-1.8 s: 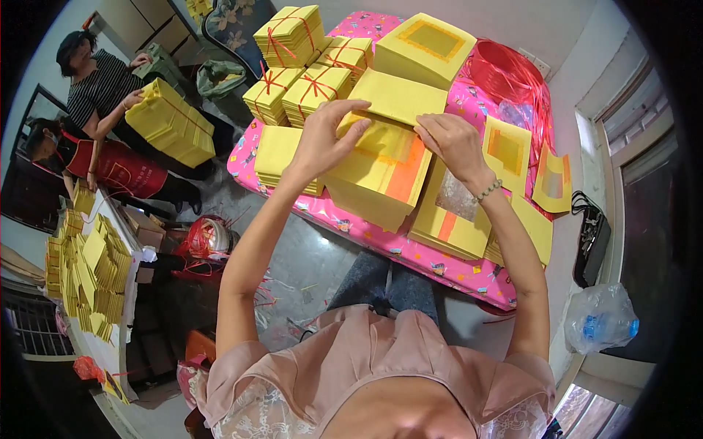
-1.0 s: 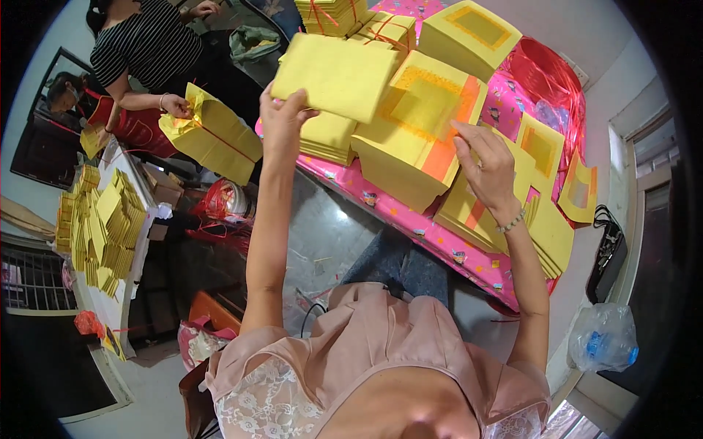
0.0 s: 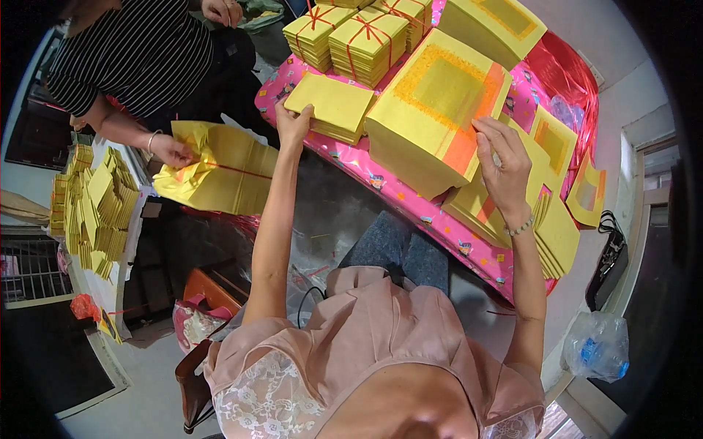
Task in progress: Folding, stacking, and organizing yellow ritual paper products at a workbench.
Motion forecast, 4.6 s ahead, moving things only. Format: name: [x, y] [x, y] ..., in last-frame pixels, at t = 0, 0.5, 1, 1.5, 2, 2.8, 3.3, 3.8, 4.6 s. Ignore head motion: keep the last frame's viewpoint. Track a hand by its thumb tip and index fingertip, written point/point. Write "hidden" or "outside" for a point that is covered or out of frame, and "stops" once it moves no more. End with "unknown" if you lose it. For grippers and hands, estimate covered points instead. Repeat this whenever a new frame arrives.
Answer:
folded yellow joss paper: [442, 97] [442, 97] [442, 97] [453, 95] [451, 95] [451, 94] [456, 88] [464, 66] [458, 70]
left hand: [310, 104]/[289, 97] [313, 111]/[301, 94] [317, 109]/[317, 99] [414, 141]/[418, 122] [424, 151]/[425, 138] [425, 142]/[425, 133] [431, 131]/[421, 123] [448, 114]/[466, 76] [471, 114]/[472, 66]
right hand: [481, 137]/[479, 124] [481, 138]/[479, 125] [470, 155]/[477, 138] [458, 171]/[464, 166] [461, 161]/[461, 162] [463, 153]/[460, 157] [464, 156]/[472, 143] [498, 78]/[499, 89] [472, 49]/[471, 46]

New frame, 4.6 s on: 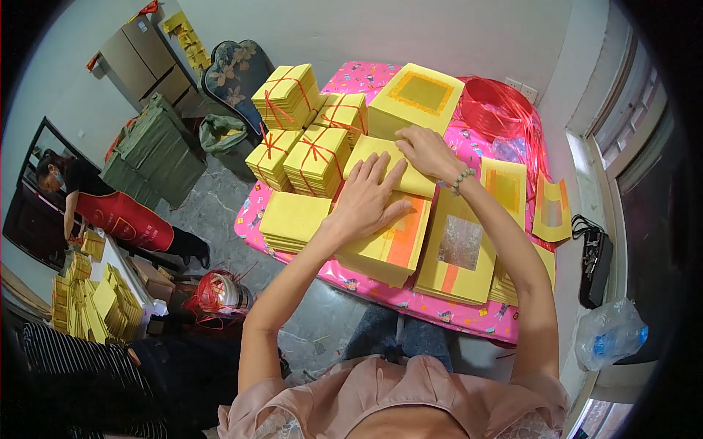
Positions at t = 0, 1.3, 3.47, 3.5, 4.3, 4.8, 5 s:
folded yellow joss paper: [393, 167] [393, 169] [393, 168] [394, 168] [389, 165] [353, 196] [353, 198]
left hand: [410, 205]/[402, 161] [398, 213]/[400, 181] [386, 220]/[387, 181] [385, 220]/[387, 181] [341, 178]/[332, 170] [316, 195]/[316, 182] [309, 205]/[310, 187]
right hand: [400, 142]/[400, 138] [403, 193]/[403, 172] [421, 217]/[405, 196] [421, 217]/[406, 195] [412, 199]/[414, 188] [388, 246]/[391, 236] [408, 222]/[428, 189]

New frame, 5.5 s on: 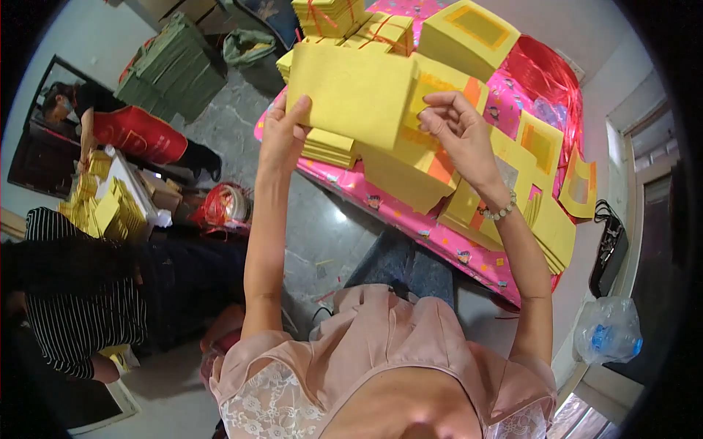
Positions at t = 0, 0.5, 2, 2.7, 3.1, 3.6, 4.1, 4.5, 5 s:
folded yellow joss paper: [350, 94] [323, 113] [328, 120] [327, 117] [321, 114] [316, 116] stops
left hand: [303, 96]/[308, 84] [296, 114]/[294, 109] [307, 121]/[294, 114] [307, 123]/[293, 114] [293, 112]/[280, 104] [384, 150]/[389, 125] [391, 152]/[394, 134] [396, 146]/[396, 132] [408, 151]/[406, 131]
right hand: [424, 116]/[424, 103] [436, 134]/[434, 128] [438, 129]/[434, 121] [451, 177]/[457, 157] [442, 180]/[450, 165] [446, 172]/[449, 171] [447, 163]/[446, 167] unknown

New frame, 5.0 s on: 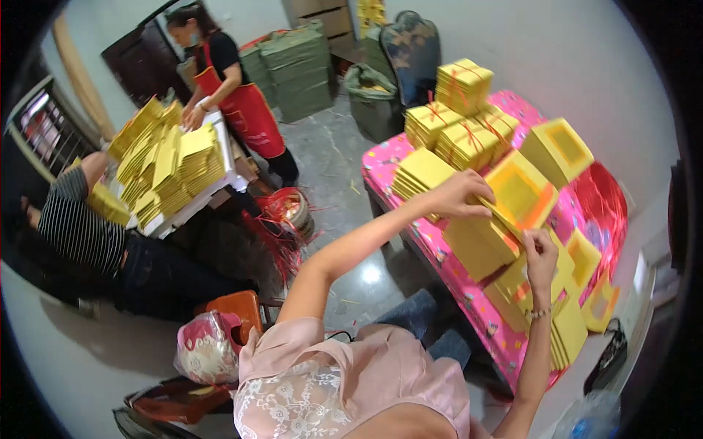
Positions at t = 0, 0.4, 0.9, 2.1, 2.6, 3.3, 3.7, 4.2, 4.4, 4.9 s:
folded yellow joss paper: [516, 194] [518, 194] [519, 185] [526, 181] [525, 183] [524, 182] [530, 179] [539, 181] [540, 181] [530, 185]
left hand: [489, 218]/[492, 204] [487, 188]/[487, 185] [484, 170]/[480, 173] [517, 214]/[531, 187] [516, 212]/[530, 189] [514, 214]/[528, 192] [508, 213]/[521, 191] unknown
right hand: [526, 234]/[524, 240] [533, 228]/[529, 232] [526, 218]/[534, 215] [533, 169]/[533, 169] [528, 170]/[527, 173] [530, 172]/[531, 168] [516, 217]/[529, 196] [502, 223]/[517, 194] [502, 222]/[516, 193] [519, 224]/[530, 204]

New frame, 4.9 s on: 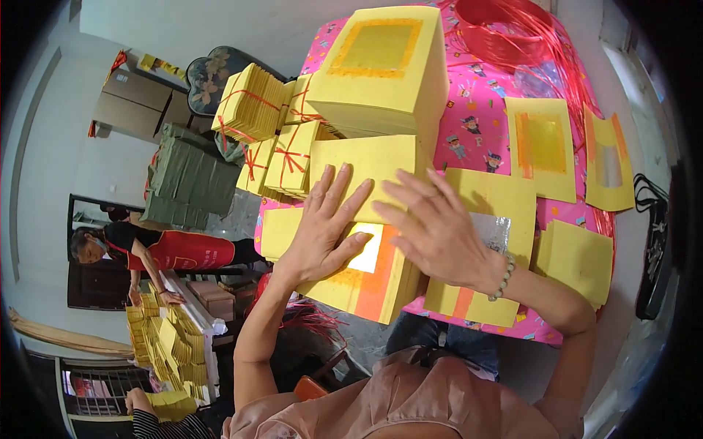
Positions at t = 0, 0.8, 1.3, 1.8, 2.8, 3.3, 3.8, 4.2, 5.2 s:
folded yellow joss paper: [366, 178] [366, 177] [367, 169] [365, 167] [345, 162] [281, 202] [300, 211] [306, 219] hidden
stack of folded yellow papers: [280, 235] [280, 235] [280, 235] [280, 235] [280, 235] [280, 235] [280, 235] [280, 235] [313, 226]
left hand: [367, 235]/[367, 183] [374, 231]/[372, 179] [385, 219]/[382, 169] [380, 210]/[377, 159] [310, 174]/[279, 153] [278, 203]/[253, 195] [289, 225]/[268, 221] [297, 231]/[271, 231] [298, 236]/[275, 236]
right hand: [393, 241]/[386, 205] [406, 207]/[423, 217] [400, 232]/[379, 188] [409, 230]/[395, 187] [386, 188]/[383, 171] [316, 247]/[309, 230] [359, 241]/[360, 221] [355, 246]/[352, 228] [324, 254]/[309, 228]

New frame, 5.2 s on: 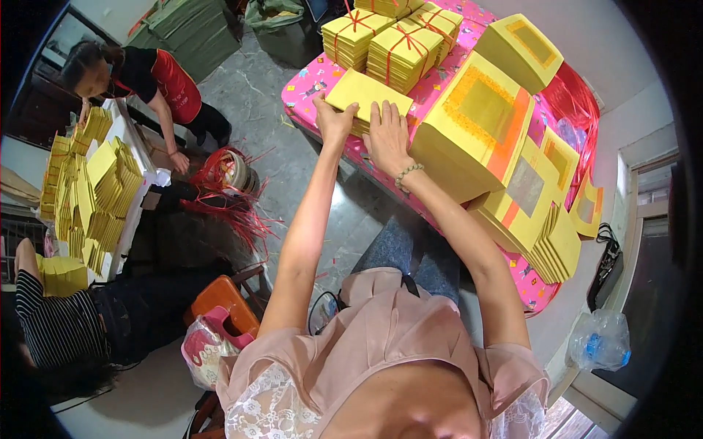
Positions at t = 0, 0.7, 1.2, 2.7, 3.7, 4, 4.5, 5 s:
stack of folded yellow papers: [368, 106] [367, 110] [370, 107] [553, 191] [559, 201] [549, 194] [545, 196] [583, 215]
left hand: [356, 104]/[323, 93] [349, 119]/[348, 120] [365, 112]/[360, 116] [532, 218]/[539, 158] [528, 219]/[539, 159] [524, 221]/[533, 160] [529, 212]/[534, 159] [600, 207]/[591, 177]
right hand: [367, 135]/[376, 103] [372, 136]/[378, 105] [374, 140]/[379, 105] [552, 212]/[574, 191] [591, 229]/[614, 186] [551, 199]/[569, 162] [560, 195]/[576, 158] [587, 256]/[596, 224]

